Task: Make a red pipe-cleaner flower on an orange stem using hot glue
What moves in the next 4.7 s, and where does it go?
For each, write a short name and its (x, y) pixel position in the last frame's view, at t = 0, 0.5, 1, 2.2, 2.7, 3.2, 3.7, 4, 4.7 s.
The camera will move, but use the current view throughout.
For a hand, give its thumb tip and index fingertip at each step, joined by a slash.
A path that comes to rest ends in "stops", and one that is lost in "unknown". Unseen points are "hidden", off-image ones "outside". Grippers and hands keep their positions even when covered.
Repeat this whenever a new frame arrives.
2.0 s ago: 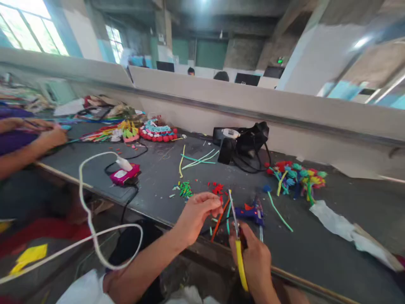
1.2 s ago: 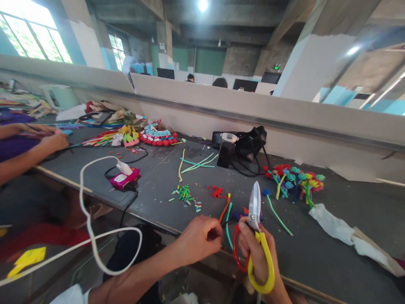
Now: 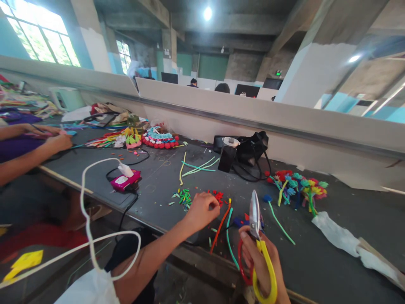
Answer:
scissors with yellow and red handles: (256, 234) (322, 270) (317, 269) (314, 265) (306, 254) (300, 256) stops
left hand: (218, 208)/(218, 211) (213, 187)/(210, 185) (212, 196)/(213, 189) (212, 184)/(214, 182) (184, 191)/(188, 194) (191, 187)/(191, 186) (203, 190)/(202, 183) stops
right hand: (242, 233)/(240, 234) (305, 264)/(301, 263) (301, 260)/(297, 259) (298, 262)/(294, 258) (304, 263)/(307, 260) (291, 252)/(291, 242) (206, 191)/(202, 188) (208, 191)/(206, 193) (208, 192)/(206, 194)

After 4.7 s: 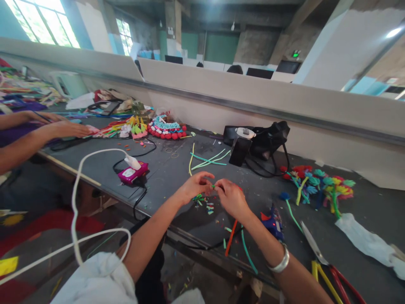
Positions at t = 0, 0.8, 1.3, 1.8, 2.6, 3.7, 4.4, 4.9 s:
bunch of short green pipe-cleaner pieces: (215, 187) (225, 184) (207, 187) (207, 187) (222, 181) (225, 186) (222, 195) (222, 191)
left hand: (213, 188)/(213, 179) (194, 187)/(198, 190) (200, 188)/(202, 188) (201, 188)/(203, 188) (201, 185)/(203, 186) (208, 187)/(208, 189) (211, 184)/(211, 186) (212, 186)/(213, 188)
right hand: (218, 187)/(216, 189) (225, 190)/(225, 184) (205, 186)/(207, 188) (206, 185)/(206, 188) (221, 177)/(221, 179) (223, 174)/(220, 181) (216, 183)/(215, 187) (215, 183)/(214, 188)

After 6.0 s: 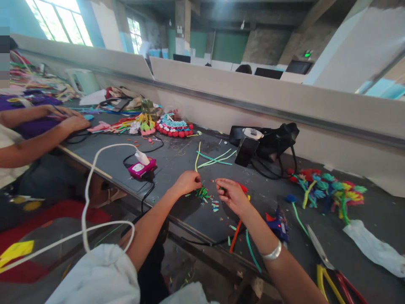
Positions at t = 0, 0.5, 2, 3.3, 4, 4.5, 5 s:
bunch of short green pipe-cleaner pieces: (222, 189) hidden (232, 174) (229, 180) stops
left hand: (200, 185)/(201, 186) (207, 184)/(209, 184) (189, 176)/(193, 177) (194, 180)/(199, 181) (203, 184)/(206, 183) (202, 189)/(202, 189) (204, 185)/(205, 186)
right hand: (216, 182)/(216, 182) (212, 180)/(211, 183) (229, 163)/(228, 164) (207, 189)/(207, 189) (214, 187)/(216, 190) (220, 187)/(219, 180) (209, 182)/(208, 184)

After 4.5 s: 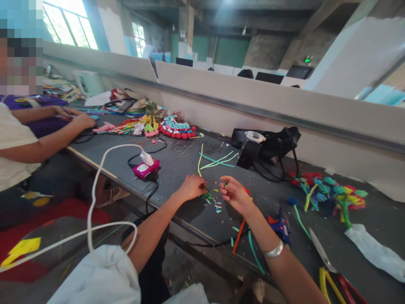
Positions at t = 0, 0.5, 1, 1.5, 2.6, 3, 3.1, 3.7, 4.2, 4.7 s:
left hand: (205, 190)/(205, 190) (208, 186)/(209, 187) (211, 187)/(210, 188) (203, 183)/(200, 186) (207, 187)/(209, 189) (211, 184)/(211, 187) (211, 185)/(211, 187) (209, 192)/(208, 193) (209, 182)/(210, 184) (211, 183)/(211, 185)
right hand: (224, 188)/(223, 182) (213, 183)/(212, 185) unknown

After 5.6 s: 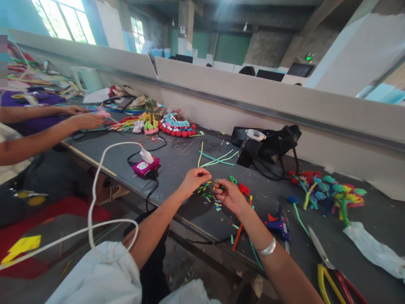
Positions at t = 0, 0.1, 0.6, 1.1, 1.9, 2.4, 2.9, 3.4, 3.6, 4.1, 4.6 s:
bunch of short green pipe-cleaner pieces: (221, 187) (222, 187) (221, 189) (215, 184) (223, 186) (228, 180) (225, 175) (220, 182) stops
left hand: (212, 177)/(212, 179) (211, 179)/(210, 181) (209, 183)/(210, 185) (215, 186)/(217, 179) (210, 175)/(209, 178) (196, 160)/(195, 163) (203, 170)/(203, 165) (217, 178)/(220, 172) (217, 179)/(220, 176) (216, 180)/(215, 180) (205, 166)/(205, 163)
right hand: (219, 178)/(215, 181) (220, 178)/(216, 180) (219, 179)/(215, 180) (216, 180)/(213, 180) (222, 178)/(218, 178) (225, 170)/(223, 170) (223, 165)/(220, 166) (227, 165)/(214, 172) (226, 166)/(214, 174) (221, 171)/(212, 178) (230, 167)/(217, 173)

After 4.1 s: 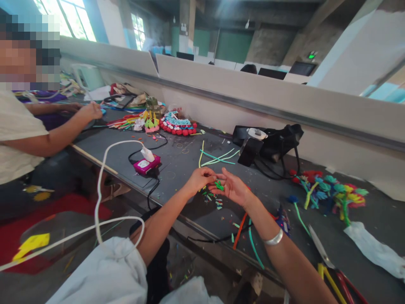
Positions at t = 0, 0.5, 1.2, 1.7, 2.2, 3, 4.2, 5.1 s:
bunch of short green pipe-cleaner pieces: (220, 185) (220, 182) (220, 187) (220, 192) (236, 188) hidden (235, 179) hidden
left hand: (217, 179)/(216, 179) (206, 164)/(206, 161) (220, 181)/(222, 182) (217, 181)/(220, 183) (209, 170)/(210, 172) (193, 167)/(198, 164) (197, 158)/(198, 163) (184, 161)/(183, 164)
right hand: (222, 169)/(213, 177) (231, 166)/(218, 172) (223, 174)/(219, 177) (217, 183)/(216, 185) (231, 179)/(229, 180) (234, 175)/(234, 175) (232, 169)/(228, 170) (228, 163)/(228, 162)

